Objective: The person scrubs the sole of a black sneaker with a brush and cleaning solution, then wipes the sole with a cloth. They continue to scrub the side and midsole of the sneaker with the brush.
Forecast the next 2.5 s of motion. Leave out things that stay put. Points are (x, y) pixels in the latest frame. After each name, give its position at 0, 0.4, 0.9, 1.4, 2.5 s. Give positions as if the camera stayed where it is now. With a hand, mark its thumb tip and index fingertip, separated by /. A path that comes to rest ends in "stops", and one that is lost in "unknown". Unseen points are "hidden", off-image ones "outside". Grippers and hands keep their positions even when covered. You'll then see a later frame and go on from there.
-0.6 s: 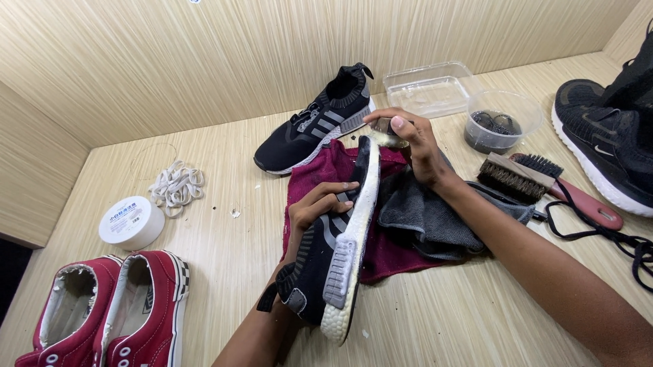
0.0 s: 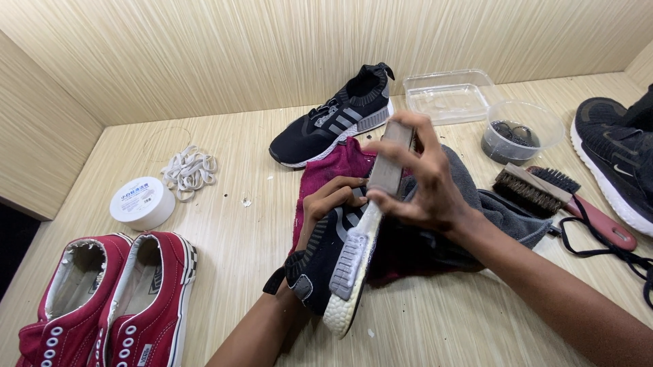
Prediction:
black sneaker with grey stripes and white sole: (341, 245) (352, 230) (357, 227) (358, 231) (355, 237)
wooden scrub brush with pale bristles: (391, 160) (380, 257) (353, 322) (363, 326) (376, 341)
right hand: (365, 195)/(366, 142) (366, 309)/(346, 239) (346, 345)/(316, 331) (358, 363)/(325, 325) (386, 365)/(366, 356)

